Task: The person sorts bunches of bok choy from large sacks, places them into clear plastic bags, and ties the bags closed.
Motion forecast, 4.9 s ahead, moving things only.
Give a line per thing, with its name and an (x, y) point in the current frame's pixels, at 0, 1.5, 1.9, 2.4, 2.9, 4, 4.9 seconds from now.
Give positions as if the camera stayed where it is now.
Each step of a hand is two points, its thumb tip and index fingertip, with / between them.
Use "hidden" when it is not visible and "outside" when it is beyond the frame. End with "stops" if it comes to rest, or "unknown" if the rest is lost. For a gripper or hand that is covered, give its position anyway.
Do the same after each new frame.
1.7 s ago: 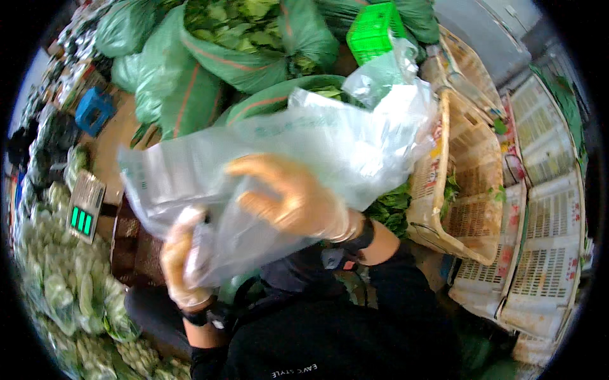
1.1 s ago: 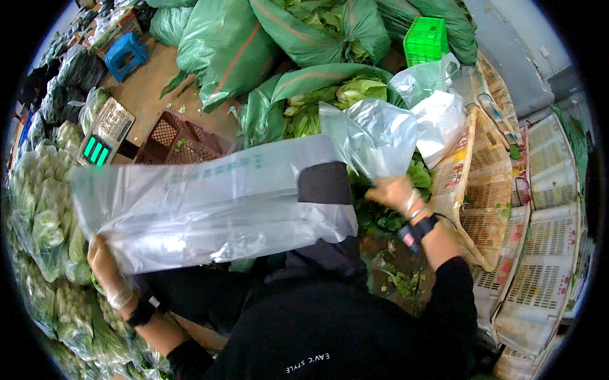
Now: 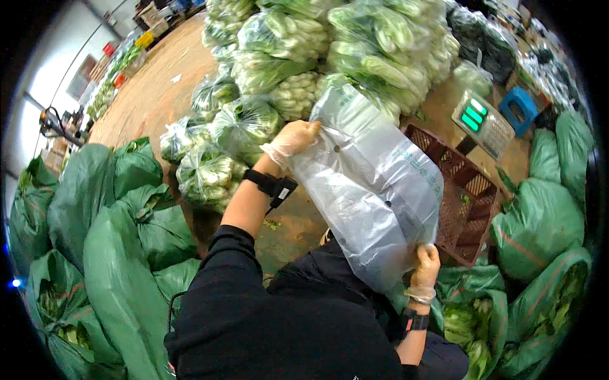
clear plastic bag: (371, 185) (453, 241) (464, 273) (472, 254) (472, 260) (470, 250) (478, 271)
left hand: (319, 124)/(311, 136) (488, 288)/(493, 280) (481, 273)/(497, 264) (487, 281)/(484, 277) (481, 280)/(481, 278) (474, 279)/(475, 275) (478, 266)/(472, 267)
right hand: (422, 247)/(420, 246) (503, 297)/(500, 295) (495, 278)/(486, 281) (488, 280)/(484, 281) (488, 278)/(481, 280) (479, 276)/(476, 279) (470, 266)/(468, 277)

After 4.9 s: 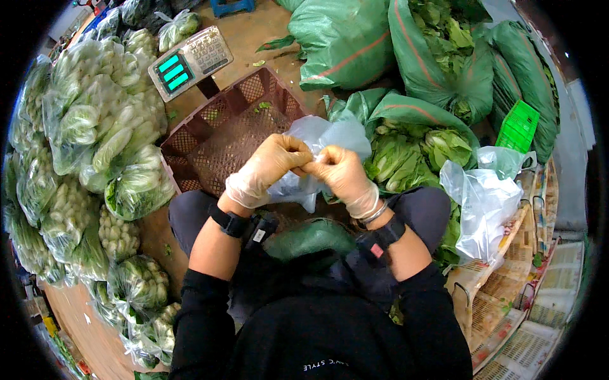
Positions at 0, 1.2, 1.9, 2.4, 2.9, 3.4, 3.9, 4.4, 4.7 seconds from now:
clear plastic bag: (319, 157) (315, 131) (305, 134) (246, 144) (260, 142) (237, 164) (234, 158) (251, 172) (252, 184)
left hand: (312, 157)/(309, 164) (294, 130)/(296, 142) (249, 137)/(256, 137) (148, 145)/(157, 138) (158, 126)/(162, 119) (140, 188)/(143, 177) (163, 185)/(160, 181) (228, 233)/(219, 228) (225, 226)/(213, 226)
right hand: (305, 168)/(320, 172) (340, 130)/(340, 133) (377, 113)/(373, 115) (367, 133)/(369, 135) (337, 99)/(326, 91) (310, 94)/(310, 98) (282, 101)/(287, 81) (297, 183)/(305, 175) (302, 181)/(309, 176)

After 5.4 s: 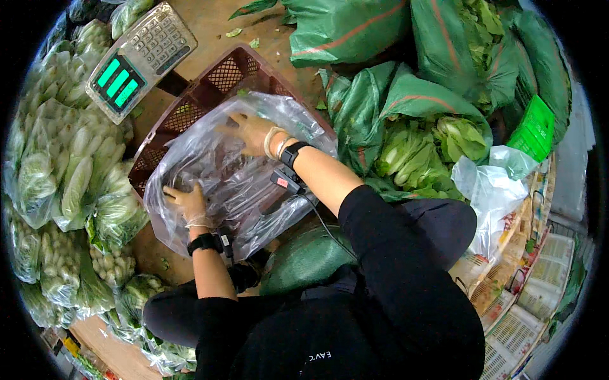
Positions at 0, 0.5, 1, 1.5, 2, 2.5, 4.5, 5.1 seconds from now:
clear plastic bag: (238, 176) (225, 188) (250, 151) stops
bunch of bok choy: hidden hidden (433, 210) (433, 210) (422, 215) (396, 234) (214, 230) (245, 140)
left hand: (198, 181)/(173, 183) (219, 167)/(216, 164) (374, 151)/(373, 155) (367, 179)/(364, 164) (376, 167)/(374, 163) (500, 192)/(493, 184) (193, 154)/(195, 114) (237, 115)/(235, 87)
right hand: (249, 149)/(218, 127) (238, 177)/(209, 141) (392, 213)/(389, 205) (396, 248)/(392, 246) (402, 223)/(407, 212) (373, 257)/(376, 245) (270, 192)/(245, 184) (271, 158)/(282, 144)

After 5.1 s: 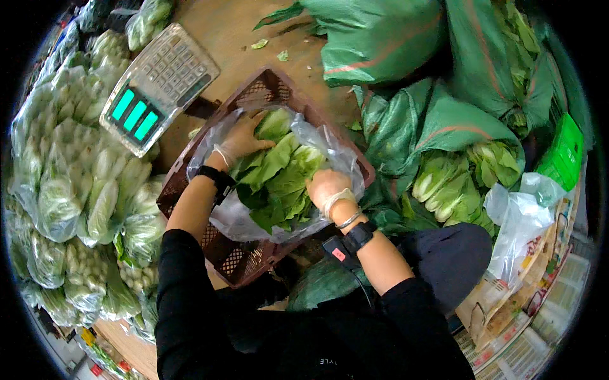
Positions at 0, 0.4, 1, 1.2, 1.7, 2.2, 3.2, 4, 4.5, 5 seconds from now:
clear plastic bag: (276, 180) (267, 179) (250, 188) (241, 176) (270, 185) (310, 157) stops
bunch of bok choy: (279, 171) (263, 171) (256, 174) (277, 177) stops
bunch of bok choy: (454, 281) (454, 281) (454, 281) (454, 281) (454, 281) (459, 282) (450, 282) (448, 283) (448, 288) (539, 263)
left hand: (269, 140)/(266, 109) (229, 170)/(226, 164) (249, 218)/(256, 207) (222, 223)/(226, 215) (249, 195)/(252, 184) (426, 210)/(420, 202) (446, 270)/(450, 261) (444, 270)/(445, 260) (443, 280)/(441, 265) (538, 276)/(547, 238)
right hand: (306, 187)/(318, 171) (274, 187)/(261, 165) (274, 171)/(274, 135) (291, 135)/(290, 104) (474, 261)/(473, 240) (437, 262)/(446, 252) (418, 276)/(423, 273) (422, 282)/(423, 279) (414, 303)/(412, 298) (499, 263)/(499, 248)

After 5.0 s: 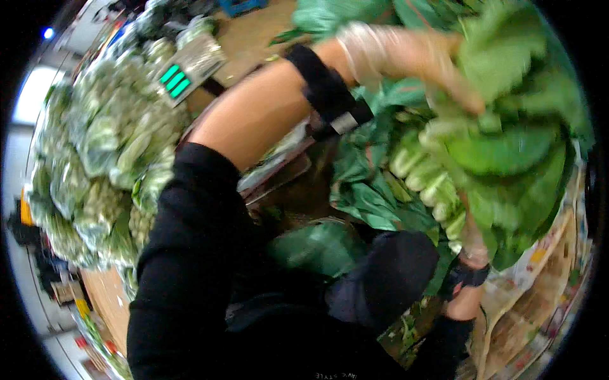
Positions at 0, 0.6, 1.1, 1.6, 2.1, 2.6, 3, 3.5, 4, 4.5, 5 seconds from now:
clear plastic bag: (271, 163) (271, 163) (271, 163) (206, 144) (215, 143) (207, 144) (182, 136) (237, 144) (252, 125) stops
bunch of bok choy: (500, 142) (228, 168) (236, 175) (236, 174) (235, 177) (237, 178) (235, 180) (238, 174) (238, 152) stops
left hand: (469, 115)/(476, 93) (220, 165)/(228, 156) (229, 163)/(232, 155) (198, 189)/(196, 185) (204, 208)/(206, 204) (195, 213)/(196, 209) (156, 205)/(151, 200) (221, 171)/(228, 153) (228, 139)/(250, 135) (395, 180)/(396, 185) (431, 210)/(427, 208)
right hand: (479, 207)/(476, 191) (223, 194)/(223, 190) (215, 192)/(200, 167) (246, 187)/(228, 164) (237, 179)/(228, 158) (241, 177)/(227, 160) (243, 180)/(227, 163) (256, 83)/(264, 76) (429, 188)/(426, 190) (429, 243)/(426, 247) (462, 234)/(464, 238)

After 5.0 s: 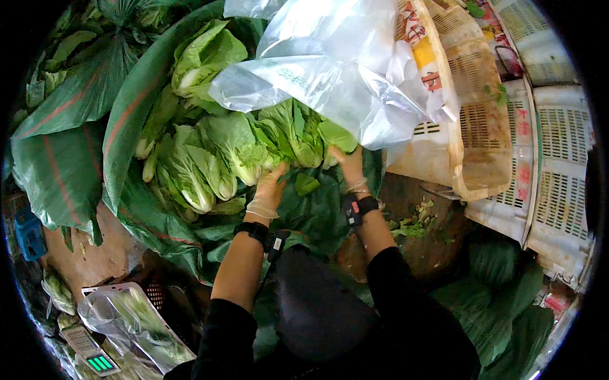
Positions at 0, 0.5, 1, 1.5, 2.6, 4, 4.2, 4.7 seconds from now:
clear plastic bag: (133, 328) (133, 328) (133, 328) (133, 328) (133, 328) (133, 328) (150, 347) outside
bunch of bok choy: (304, 135) (310, 132) (308, 126) (280, 185) outside (149, 360) (150, 371) (151, 369)
left hand: (286, 168)/(285, 164) (267, 139)/(282, 137) (273, 141)/(282, 138) (269, 199)/(278, 190) (125, 377)/(112, 364) (155, 337)/(153, 325) (158, 343)/(157, 335) outside
right hand: (338, 146)/(347, 139) (359, 144)/(349, 134) (355, 147)/(338, 137) (329, 199)/(311, 189) (147, 344)/(135, 345) (184, 356)/(158, 353) (188, 351)/(162, 350) (182, 352)/(156, 346)

